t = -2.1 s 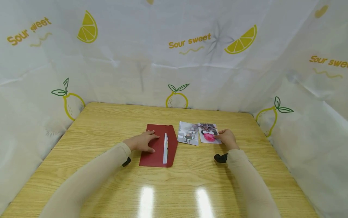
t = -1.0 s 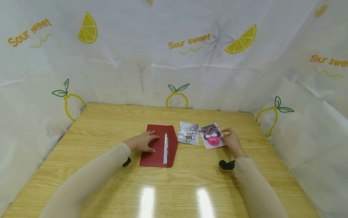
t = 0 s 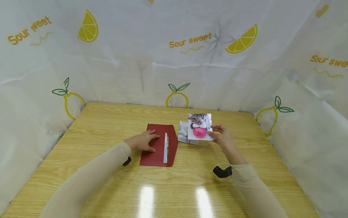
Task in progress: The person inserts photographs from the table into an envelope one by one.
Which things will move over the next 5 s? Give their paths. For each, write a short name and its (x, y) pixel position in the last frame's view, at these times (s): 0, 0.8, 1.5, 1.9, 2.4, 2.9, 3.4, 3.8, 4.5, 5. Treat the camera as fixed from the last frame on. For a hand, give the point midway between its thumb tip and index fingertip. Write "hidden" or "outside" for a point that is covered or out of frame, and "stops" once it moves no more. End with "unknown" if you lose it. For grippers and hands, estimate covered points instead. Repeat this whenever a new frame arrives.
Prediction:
photo of cat with pink bubble: (200, 127) (183, 139) (180, 140) (179, 142) (178, 144) stops
right hand: (214, 129) (196, 141) (193, 143) (192, 145) (191, 147) (189, 147) (188, 148) (188, 148) (189, 144) (189, 143)

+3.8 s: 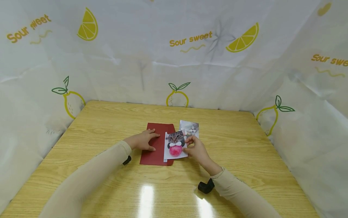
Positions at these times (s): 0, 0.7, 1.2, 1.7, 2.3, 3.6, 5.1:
photo of cat with pink bubble: (176, 145) (176, 143) (176, 142) (176, 142) (179, 135) (178, 140) (173, 145)
right hand: (189, 147) (190, 143) (189, 142) (189, 141) (192, 137) (190, 141) (183, 147)

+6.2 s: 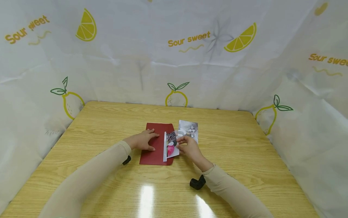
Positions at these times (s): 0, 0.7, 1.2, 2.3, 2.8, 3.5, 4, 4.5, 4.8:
right hand: (181, 145) (178, 144) (177, 143) (175, 144) (173, 144) (171, 145) (171, 145) (179, 137) (192, 127)

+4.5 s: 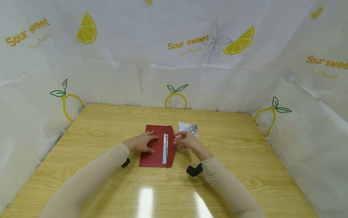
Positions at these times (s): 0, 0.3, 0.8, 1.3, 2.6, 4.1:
grey cartoon photo: (188, 128) (188, 128) (188, 128) (187, 133) (189, 134) (179, 139)
right hand: (178, 139) (192, 129) (201, 126) (200, 129) (199, 129) (190, 135)

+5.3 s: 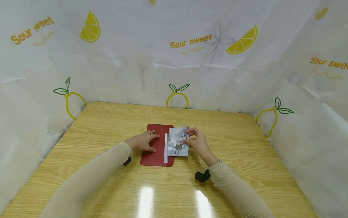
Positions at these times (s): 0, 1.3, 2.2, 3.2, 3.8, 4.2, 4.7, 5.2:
grey cartoon photo: (178, 142) (176, 146) (175, 148) stops
right hand: (189, 138) (187, 141) (184, 144) stops

